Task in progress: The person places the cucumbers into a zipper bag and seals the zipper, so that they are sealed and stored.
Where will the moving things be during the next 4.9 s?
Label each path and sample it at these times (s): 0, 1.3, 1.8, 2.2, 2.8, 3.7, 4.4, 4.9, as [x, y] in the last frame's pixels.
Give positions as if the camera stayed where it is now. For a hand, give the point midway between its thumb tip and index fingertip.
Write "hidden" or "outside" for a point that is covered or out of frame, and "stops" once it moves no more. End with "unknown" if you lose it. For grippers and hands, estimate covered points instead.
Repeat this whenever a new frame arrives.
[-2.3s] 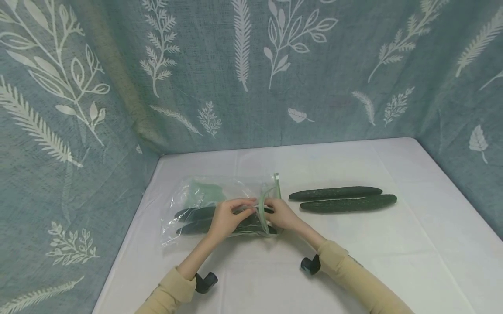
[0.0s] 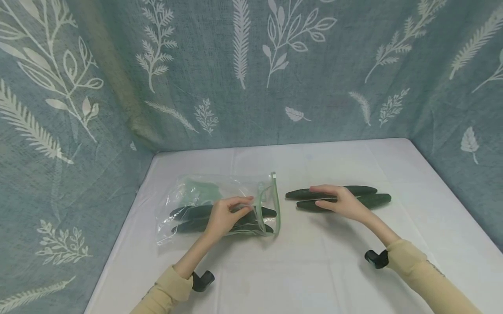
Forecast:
dark green cucumber: [344, 204] [344, 204] [344, 204] [341, 205] [340, 203] [340, 204] [338, 204] [329, 203]
right hand: [300, 195] [346, 192] [350, 196] [350, 201] [349, 202] [348, 203] [347, 204] [339, 203]

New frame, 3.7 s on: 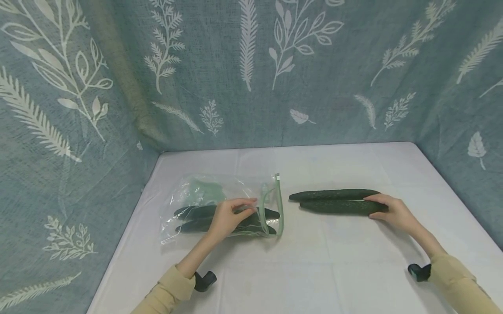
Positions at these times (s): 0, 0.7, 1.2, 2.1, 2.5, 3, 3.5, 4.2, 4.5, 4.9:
dark green cucumber: [344, 207] [342, 207] [334, 205] [315, 203] [308, 203] [298, 203] [285, 202] [266, 200] [256, 199] [248, 197]
right hand: [353, 206] [351, 207] [343, 206] [327, 202] [320, 201] [311, 201] [299, 200] [277, 198] [268, 198] [261, 199]

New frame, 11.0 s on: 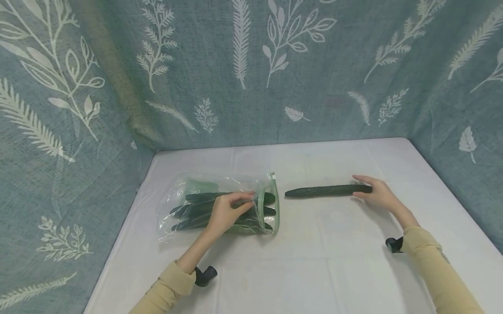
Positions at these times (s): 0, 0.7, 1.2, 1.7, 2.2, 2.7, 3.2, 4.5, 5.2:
dark green cucumber: [330, 190] [328, 191] [328, 192] [328, 192] [329, 189] [327, 189] [319, 191] [285, 190] [268, 189]
right hand: [340, 184] [337, 188] [338, 188] [339, 188] [340, 188] [339, 187] [331, 188] [299, 190] [281, 190]

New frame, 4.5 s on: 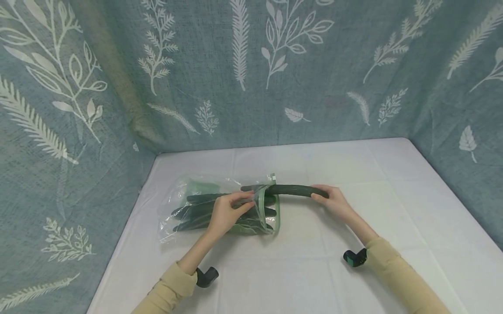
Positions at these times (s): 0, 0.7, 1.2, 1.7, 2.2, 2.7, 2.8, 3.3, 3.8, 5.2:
dark green cucumber: [285, 189] [268, 189] [253, 188] [246, 188] [241, 189] [235, 188] stops
left hand: [245, 198] [245, 198] [244, 199] [244, 199] [244, 199] [245, 199] [246, 198] [247, 197] [248, 197] [256, 229]
right hand: [300, 190] [281, 190] [267, 189] [261, 190] [256, 189] [252, 186] [253, 186] [257, 188] [268, 183] [261, 179]

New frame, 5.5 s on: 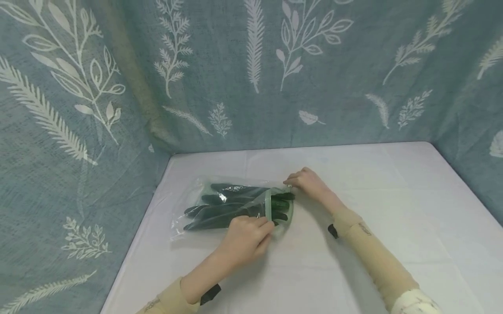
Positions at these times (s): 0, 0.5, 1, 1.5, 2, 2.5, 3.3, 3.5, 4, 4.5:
clear zipper bag with green print: [233, 207] [254, 188] [263, 171] [282, 172] [285, 175] [287, 176] [289, 179] [291, 181] stops
left hand: [257, 229] [219, 194] [193, 141] [208, 132] [251, 117] [344, 137] [289, 136] [260, 131] [223, 131] [222, 135]
right hand: [277, 183] [290, 164] [316, 132] [331, 129] [332, 136] [335, 138] [340, 144] [349, 143] [352, 144] [355, 146]

